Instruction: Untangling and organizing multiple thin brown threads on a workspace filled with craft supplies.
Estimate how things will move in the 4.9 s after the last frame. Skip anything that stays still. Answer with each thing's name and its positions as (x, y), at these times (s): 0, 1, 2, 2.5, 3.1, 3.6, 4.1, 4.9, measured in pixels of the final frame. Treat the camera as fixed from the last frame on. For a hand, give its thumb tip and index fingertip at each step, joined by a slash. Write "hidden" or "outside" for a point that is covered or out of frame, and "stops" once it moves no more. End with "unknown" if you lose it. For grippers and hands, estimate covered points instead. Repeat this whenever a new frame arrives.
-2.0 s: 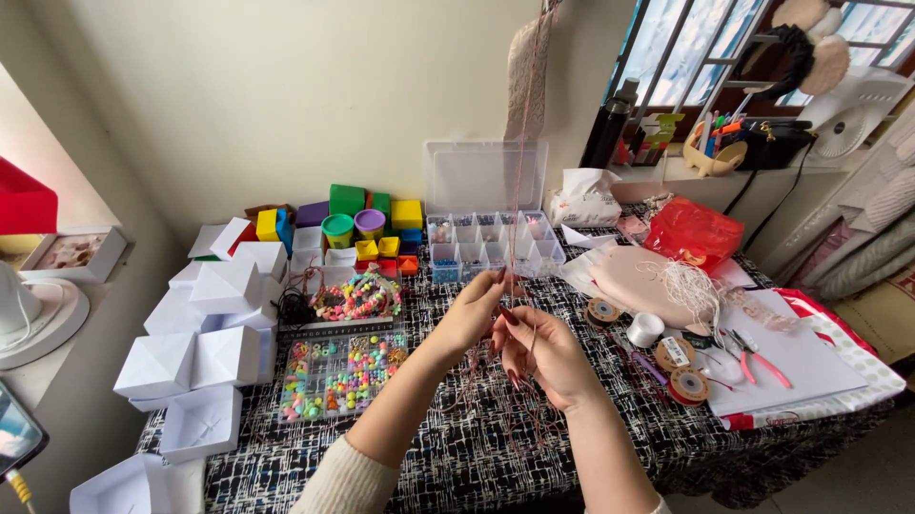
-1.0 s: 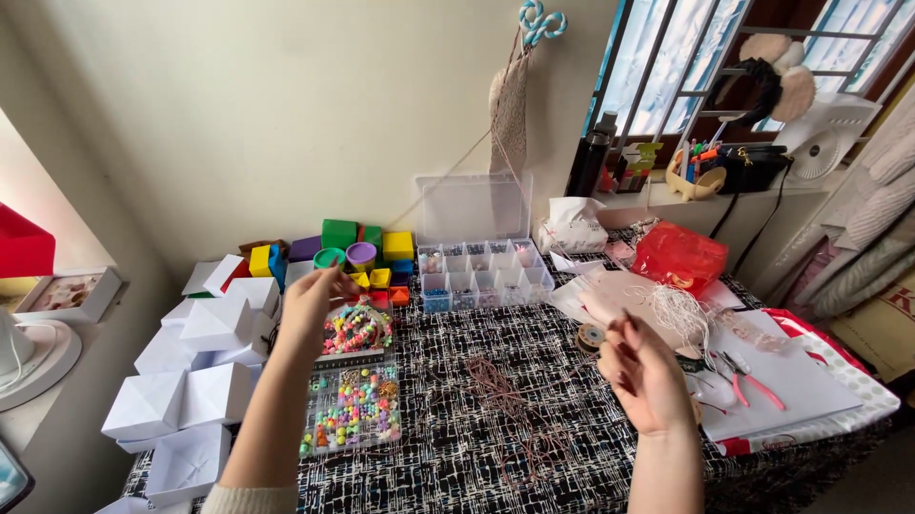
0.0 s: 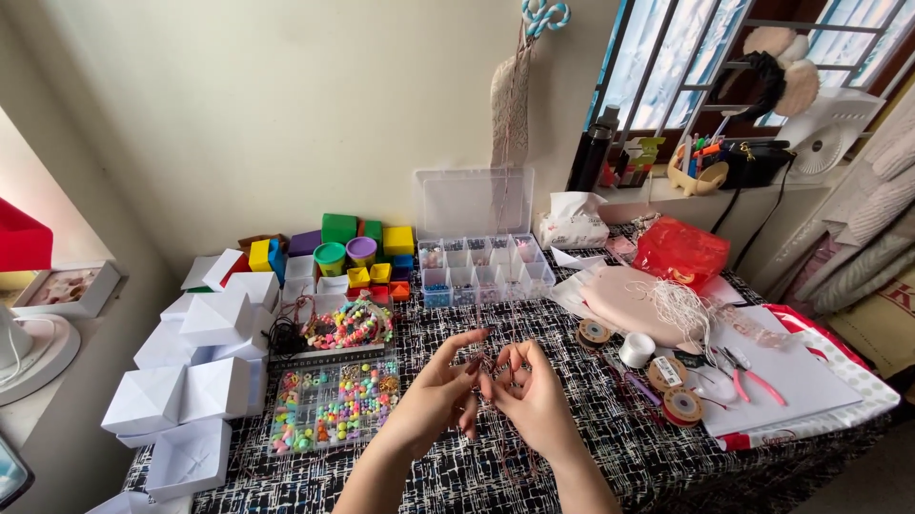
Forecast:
left hand: (476, 371)/(489, 333) (454, 354)/(487, 362) (477, 375)/(462, 341) (420, 349)/(415, 326) (346, 319)/(359, 321) (468, 346)/(474, 356) (483, 350)/(489, 365) (455, 351)/(450, 353)
right hand: (483, 386)/(510, 375) (519, 379)/(506, 380) (498, 361)/(487, 342) (549, 335)/(536, 331) (641, 328)/(644, 323) (511, 356)/(545, 350) (500, 373)/(537, 361) (558, 338)/(556, 362)

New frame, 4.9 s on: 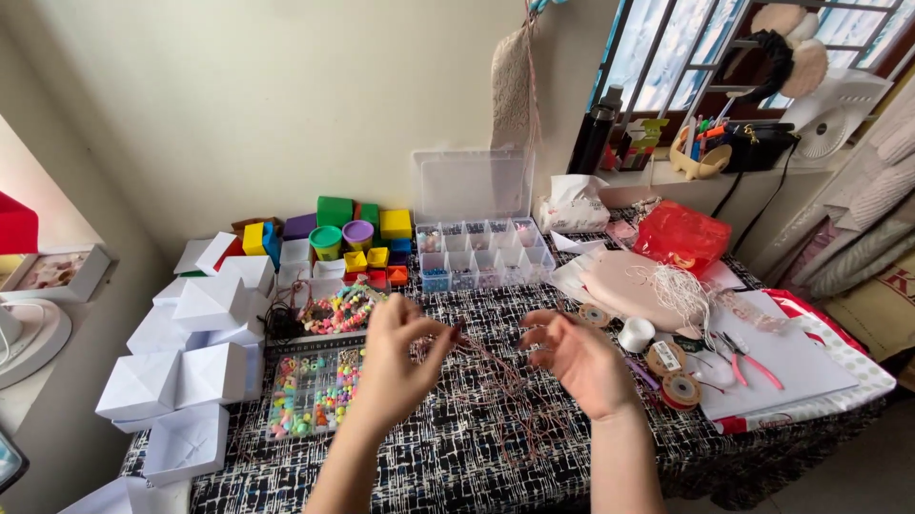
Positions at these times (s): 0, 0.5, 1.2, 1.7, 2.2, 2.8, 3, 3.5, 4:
bunch of thin brown and pink threads: (483, 354) (502, 353) (483, 376) (486, 374) (512, 341) (509, 335) (505, 337) (481, 372) (483, 375)
left hand: (455, 338)/(450, 340) (497, 365)/(488, 356) (310, 302)/(304, 280) (402, 331)/(434, 321) (502, 344)/(505, 341) (504, 335)/(500, 335) (515, 353)/(510, 348) (334, 273)/(348, 262) (297, 263)/(295, 243)
right hand: (560, 325)/(558, 349) (531, 332)/(519, 345) (640, 299)/(630, 290) (595, 322)/(575, 310) (520, 353)/(517, 337) (522, 336)/(513, 325) (507, 338)/(502, 334) (614, 312)/(617, 310) (659, 289)/(660, 287)

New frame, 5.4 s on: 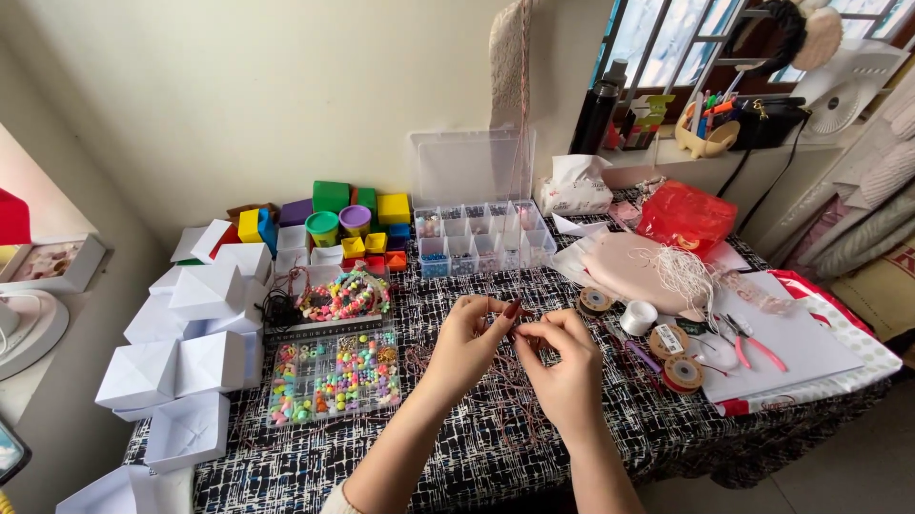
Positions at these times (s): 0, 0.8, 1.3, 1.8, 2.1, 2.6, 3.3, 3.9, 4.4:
bunch of thin brown and pink threads: (515, 323) (517, 318) (511, 314) (478, 365) (478, 365) (494, 342) (538, 293) (493, 346) (502, 334)
left hand: (513, 313)/(516, 318) (528, 308)/(526, 333) (505, 312)/(514, 331) (373, 266)/(390, 275) (364, 265)/(376, 274) (459, 326)/(476, 337) (516, 258)/(505, 241) (368, 239)/(383, 254) (486, 323)/(504, 341)
right hand: (518, 336)/(520, 327) (520, 360)/(528, 310) (520, 323)/(510, 322) (630, 286)/(623, 288) (650, 292)/(635, 280) (524, 325)/(512, 311) (566, 333)/(549, 327) (642, 319)/(627, 307) (510, 352)/(514, 333)

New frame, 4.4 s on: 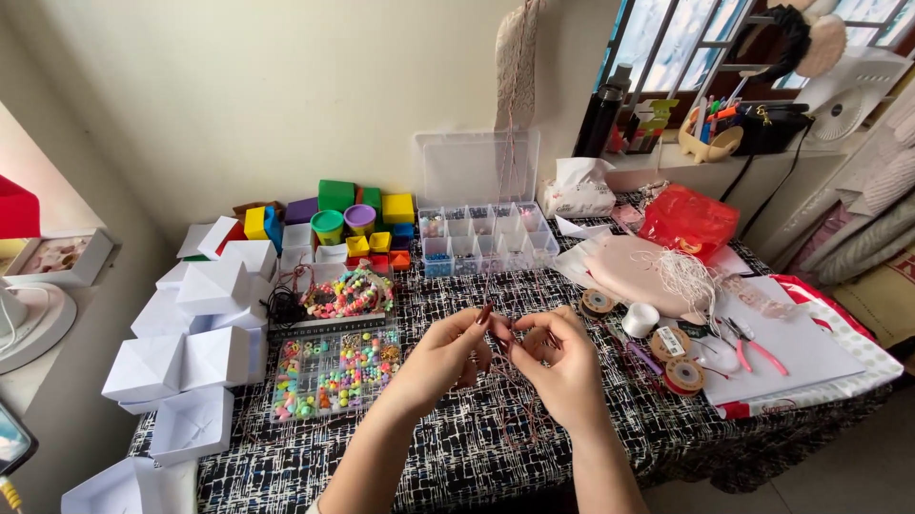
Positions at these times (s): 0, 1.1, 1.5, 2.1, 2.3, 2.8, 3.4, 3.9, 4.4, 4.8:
bunch of thin brown and pink threads: (503, 331) (491, 362) (505, 322) (482, 349) (484, 348) (491, 341) (492, 341) (491, 330) (499, 324) (485, 357)
left hand: (488, 319)/(506, 338) (442, 311)/(454, 310) (497, 330)/(498, 326) (348, 284)/(338, 265) (351, 292)/(348, 267) (481, 359)/(468, 313) (460, 331)/(481, 348) (485, 313)/(505, 315) (505, 348)/(501, 353) (417, 281)/(423, 273)
right hand: (511, 349)/(516, 330) (562, 325)/(544, 324) (523, 320)/(513, 335) (607, 289)/(601, 289) (597, 292)/(587, 290) (500, 337)/(493, 325) (508, 340)/(503, 332) (497, 356)/(493, 337) (505, 333)/(505, 336) (574, 317)/(573, 313)

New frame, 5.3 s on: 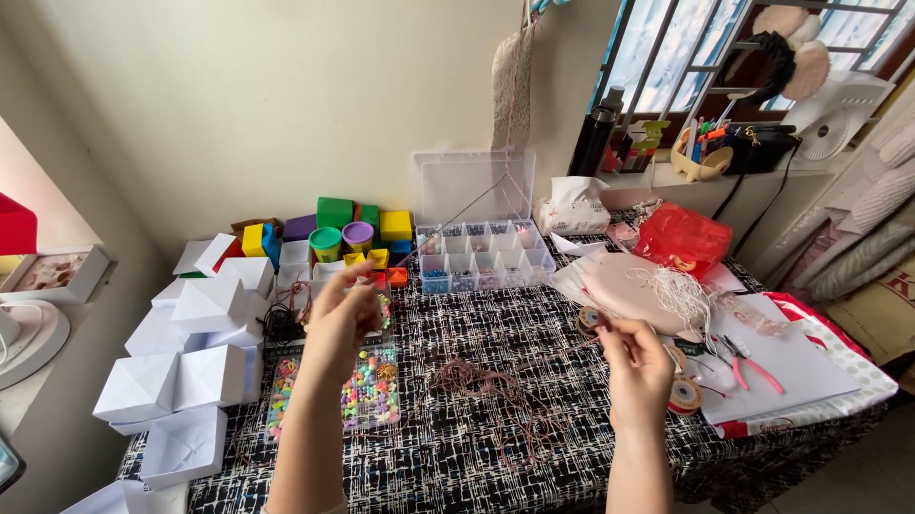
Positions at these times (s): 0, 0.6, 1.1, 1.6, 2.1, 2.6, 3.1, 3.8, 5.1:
bunch of thin brown and pink threads: (486, 378) (495, 355) (500, 353) (486, 379) (489, 373) (484, 364) (502, 361) (505, 360) (494, 377)
left hand: (372, 289)/(376, 263) (481, 345)/(487, 364) (478, 344)/(485, 362) (395, 320)/(409, 330) (444, 354)/(456, 363) (474, 341)/(490, 353) (496, 365)/(493, 366) (498, 378)/(497, 367) (440, 377)/(449, 381)
right hand: (603, 335)/(602, 331) (542, 370)/(556, 338) (568, 354)/(554, 378) (579, 346)/(564, 341) (524, 371)/(518, 355) (494, 387)/(486, 372) (529, 350)/(510, 333) (528, 354)/(515, 362) (547, 362)/(534, 351)

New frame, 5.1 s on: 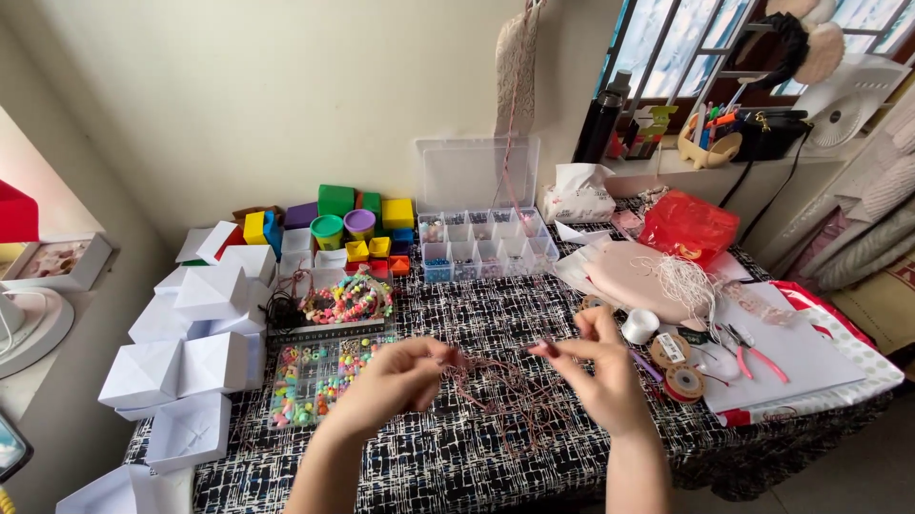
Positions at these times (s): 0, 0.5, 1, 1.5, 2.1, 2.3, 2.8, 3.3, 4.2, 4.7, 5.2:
bunch of thin brown and pink threads: (496, 368) (490, 357) (489, 373) (507, 342) (486, 358) (491, 354) (495, 366) (495, 340) (505, 346) (494, 360) (475, 369)
left hand: (441, 368)/(450, 373) (483, 341)/(497, 348) (420, 318)/(418, 313) (501, 357)/(496, 348) (372, 290)/(392, 296) (361, 286)/(378, 274) (473, 383)/(473, 385) (493, 324)/(500, 330) (492, 358)/(493, 347) (440, 339)/(444, 305) (329, 321)/(329, 289)
right hand: (549, 353)/(536, 343) (493, 374)/(492, 361) (599, 331)/(577, 331) (529, 337)/(516, 345) (613, 308)/(613, 323) (615, 312)/(609, 315) (528, 354)/(514, 348) (502, 365)/(494, 357) (525, 347)/(517, 351) (553, 329)/(543, 320) (597, 324)/(586, 322)

